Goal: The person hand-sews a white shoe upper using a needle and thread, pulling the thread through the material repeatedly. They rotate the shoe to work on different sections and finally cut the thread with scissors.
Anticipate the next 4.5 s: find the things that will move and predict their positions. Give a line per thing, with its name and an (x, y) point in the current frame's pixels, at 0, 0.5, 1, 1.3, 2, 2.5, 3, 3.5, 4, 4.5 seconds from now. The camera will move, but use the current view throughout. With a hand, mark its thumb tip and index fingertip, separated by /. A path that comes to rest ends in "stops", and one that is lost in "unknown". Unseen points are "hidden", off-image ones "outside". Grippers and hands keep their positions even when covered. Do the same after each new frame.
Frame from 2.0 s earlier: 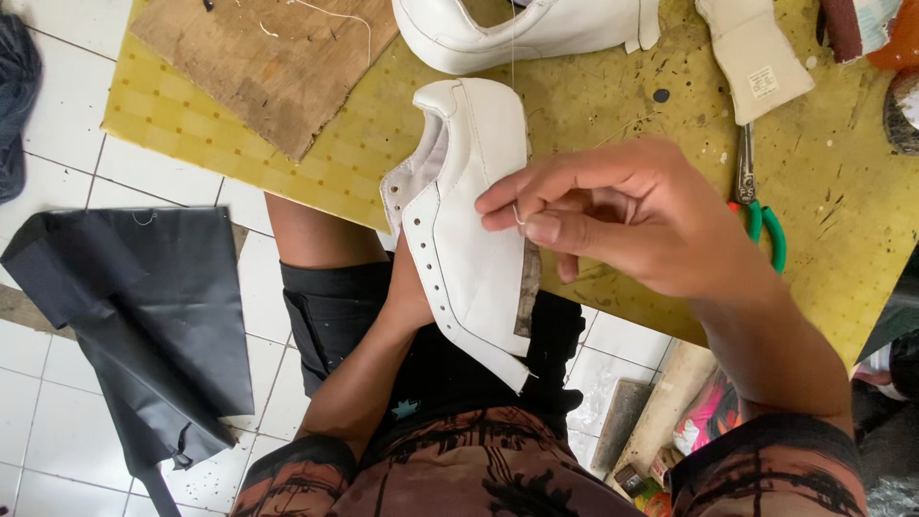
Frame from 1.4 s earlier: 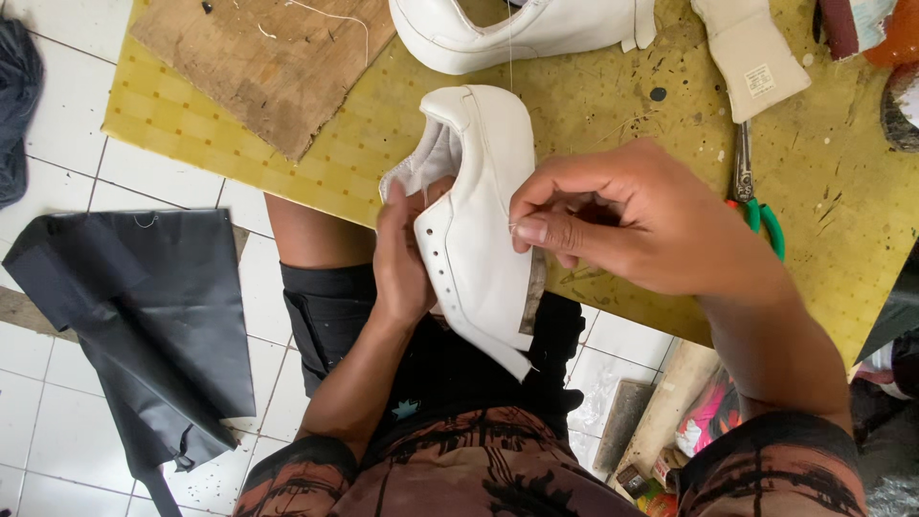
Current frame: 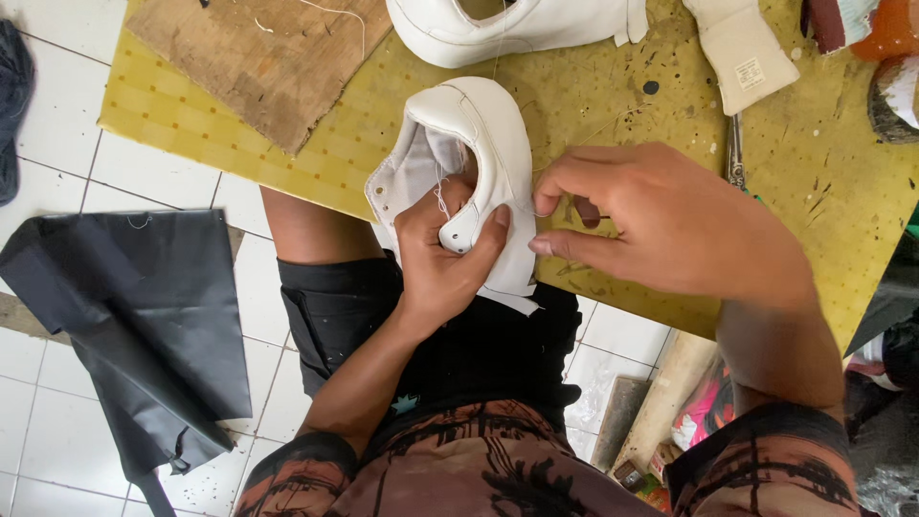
white leather shoe upper: (462, 187) (449, 178) (451, 175) (443, 170) (442, 169) (446, 173) (446, 174) (444, 175) (448, 177) (448, 200)
needle with white thread: (537, 215) (522, 200) (529, 176) (512, 163) (498, 163) (512, 162) (511, 161) (579, 139) (511, 174) (510, 200)
left hand: (501, 213)/(480, 236) (494, 204)/(482, 220) (495, 208)/(482, 223) (485, 205)/(472, 219) (471, 201)/(454, 217) (466, 200)/(444, 225) (467, 202)/(436, 231) (460, 204)/(435, 227) (464, 206)/(433, 233) (393, 228)/(420, 205)
right hand: (537, 254)/(550, 228) (525, 280)/(530, 240) (531, 270)/(533, 209) (511, 297)/(509, 202) (508, 269)/(509, 183) (519, 239)/(527, 153) (526, 158)/(524, 160) (675, 111)/(667, 82) (515, 194)/(520, 200) (502, 224)/(529, 241)

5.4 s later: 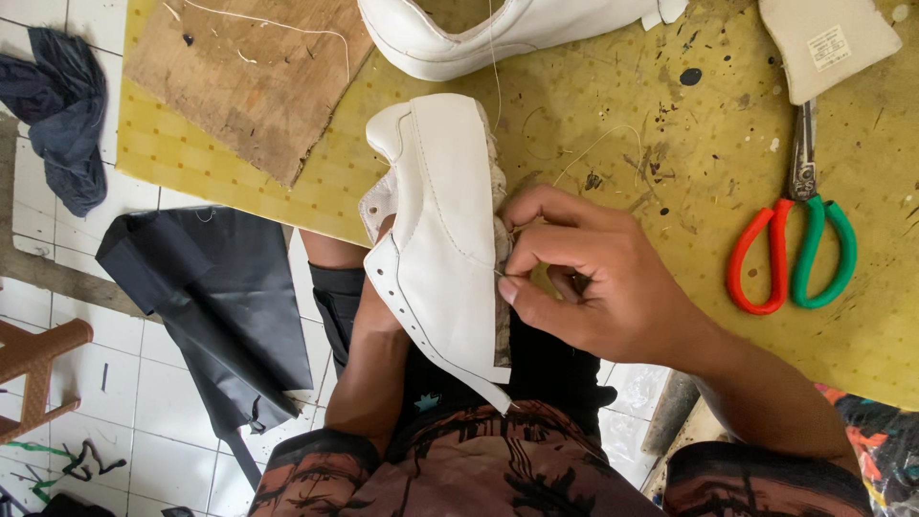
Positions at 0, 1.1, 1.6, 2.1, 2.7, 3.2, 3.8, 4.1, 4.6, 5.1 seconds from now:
white leather shoe upper: (442, 237) (440, 244) (441, 219) (448, 201) stops
needle with white thread: (500, 270) (492, 286) (499, 237) (514, 224) (515, 209) (491, 221) (494, 233) (495, 239) (498, 224) (497, 232)
left hand: (460, 233)/(456, 217) (409, 220)/(433, 215) (335, 258)/(405, 176) (459, 265)/(452, 212) (481, 260)/(464, 199) (452, 255)/(447, 195) (479, 261)/(459, 196) stops
right hand: (501, 291)/(523, 301) (490, 298)/(499, 309) (508, 246)/(522, 258) (534, 253)/(516, 206) (538, 241)/(510, 198) (514, 248)/(494, 215) (525, 251)/(498, 236) (518, 247)/(500, 241) (525, 233)/(507, 227) (524, 241)/(500, 236)

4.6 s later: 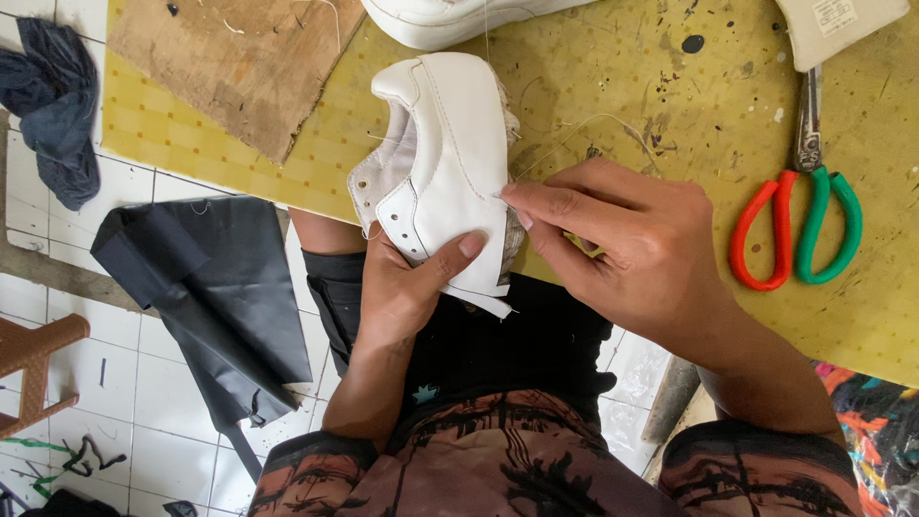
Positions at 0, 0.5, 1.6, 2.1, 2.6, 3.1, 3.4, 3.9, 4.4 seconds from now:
white leather shoe upper: (441, 175) (440, 178) (441, 175) (441, 172) (443, 177) (456, 182) (458, 188) (445, 184) (456, 184)
needle with white thread: (498, 197) (497, 205) (501, 205) (507, 200) (508, 205) (513, 199) (522, 196) (533, 177) (540, 172)
left hand: (481, 241)/(454, 177) (480, 243)/(451, 175) (483, 244)/(454, 183) (494, 242)/(475, 197) (500, 241)/(488, 253) (405, 190)/(444, 169) (465, 235)/(474, 205) (481, 217)/(493, 205) (460, 180)/(473, 183)
right hand: (527, 206)/(508, 200) (525, 214)/(501, 209) (532, 220)/(505, 214) (532, 225)/(514, 205) (525, 210)/(544, 238) (534, 211)/(530, 200) (540, 204)/(532, 202) (555, 187)/(544, 181) (560, 184)/(556, 185)

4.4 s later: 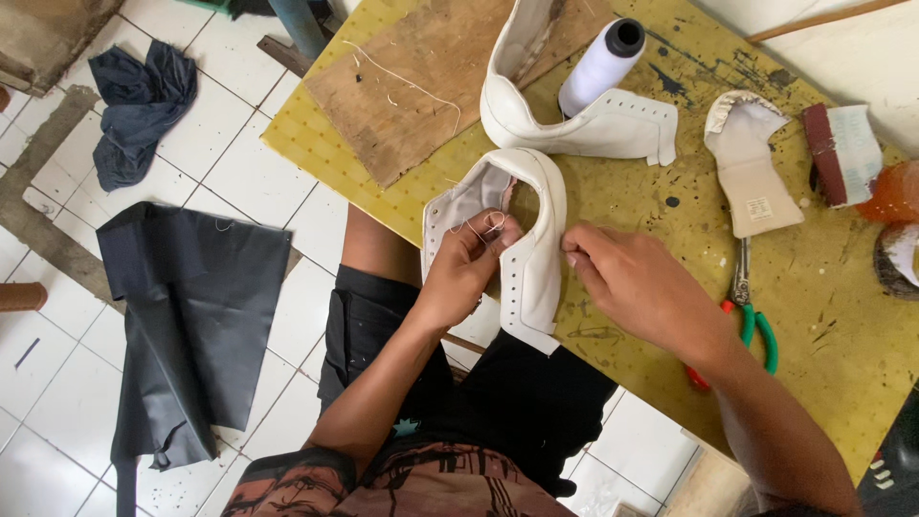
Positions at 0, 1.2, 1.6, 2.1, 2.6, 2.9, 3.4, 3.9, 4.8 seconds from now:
needle with white thread: (564, 251) (553, 241) (553, 244) (581, 234) (572, 242) (576, 266) (548, 260) (608, 229) (568, 268)
left hand: (510, 239)/(517, 244) (533, 259)/(522, 267) (537, 254)/(524, 266) (523, 264)/(529, 254) (543, 271)/(541, 250) (542, 263)/(537, 251) (525, 254)/(511, 254) (496, 246)/(487, 233) (485, 255)/(484, 234)
right hand: (577, 262)/(573, 264) (564, 251)/(557, 255) (563, 249)/(551, 252) (599, 232)/(597, 245) (588, 248)/(580, 258) (595, 304)/(582, 263) (570, 323)/(537, 280) (694, 247)/(719, 219) (573, 283)/(571, 291)

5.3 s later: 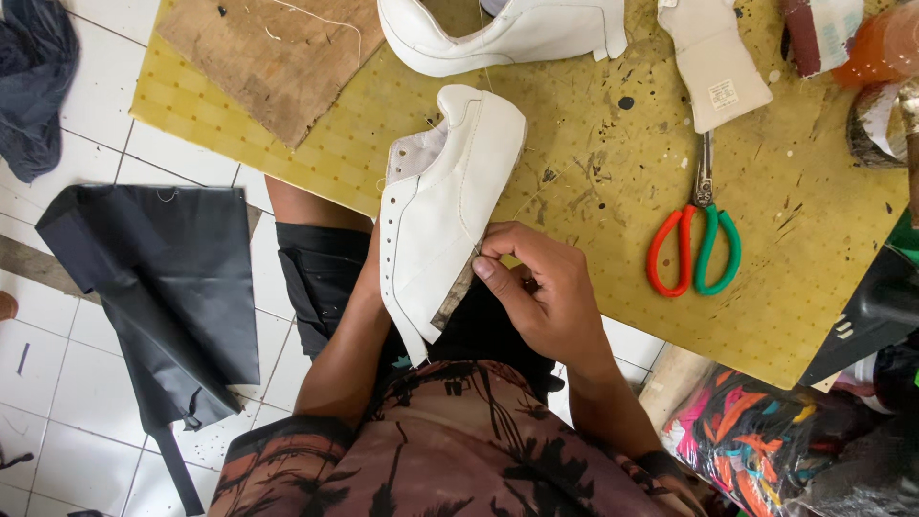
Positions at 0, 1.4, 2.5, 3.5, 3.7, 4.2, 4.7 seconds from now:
white leather shoe upper: (448, 211) (423, 211) (383, 184) (360, 204) stops
needle with white thread: (477, 253) (436, 255) (511, 238) (406, 250) stops
left hand: (407, 238)/(403, 215) (449, 262)/(437, 222) (399, 212)/(414, 204) (410, 263)/(402, 266) stops
right hand: (480, 265)/(485, 277) (447, 254)/(444, 267) (562, 268)/(529, 244) (438, 278)/(419, 256) (434, 281)/(415, 256) (437, 279)/(415, 260) (444, 280)/(419, 261)

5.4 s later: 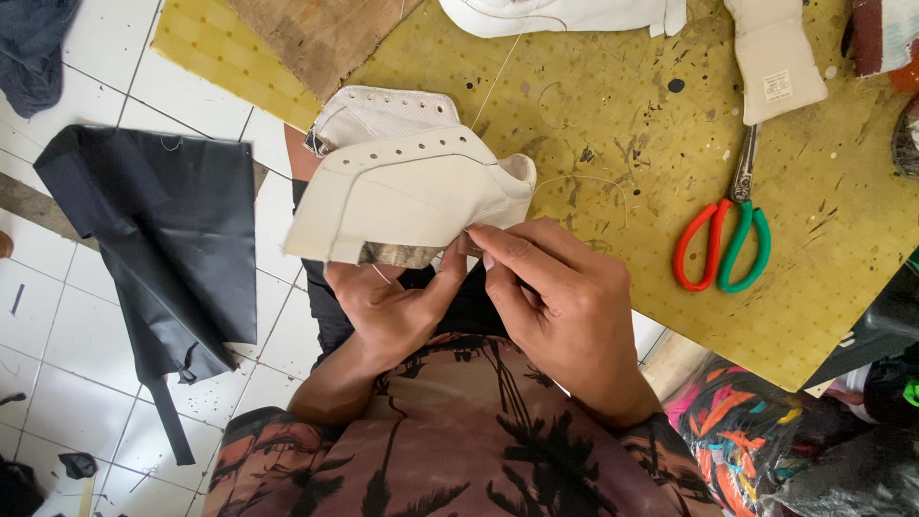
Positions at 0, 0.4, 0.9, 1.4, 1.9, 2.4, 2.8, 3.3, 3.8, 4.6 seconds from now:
white leather shoe upper: (406, 184) (429, 202) (433, 170) (449, 168) (458, 166) (435, 172) (416, 169) (416, 199) (421, 197) (417, 159)
needle with white thread: (471, 237) (495, 247) (508, 231) (530, 236) (539, 236) (505, 240) (506, 235) (501, 241) (502, 240) (558, 268)
left hand: (465, 243)/(439, 261) (420, 258)/(468, 235) (407, 237)/(410, 226) (463, 258)/(470, 232) (496, 228)/(490, 242) (473, 238)/(470, 198) (475, 240)/(468, 224) (483, 248)/(465, 218) (484, 253)/(458, 210) (450, 232)/(436, 235)
right hand: (496, 256)/(475, 239) (512, 254)/(495, 248) (525, 244)/(520, 243) (544, 245)/(536, 240) (552, 245)/(545, 248) (522, 247)/(518, 246) (531, 250)/(527, 262) (521, 260)/(511, 261) (520, 240)/(549, 185) (626, 321)/(623, 316)

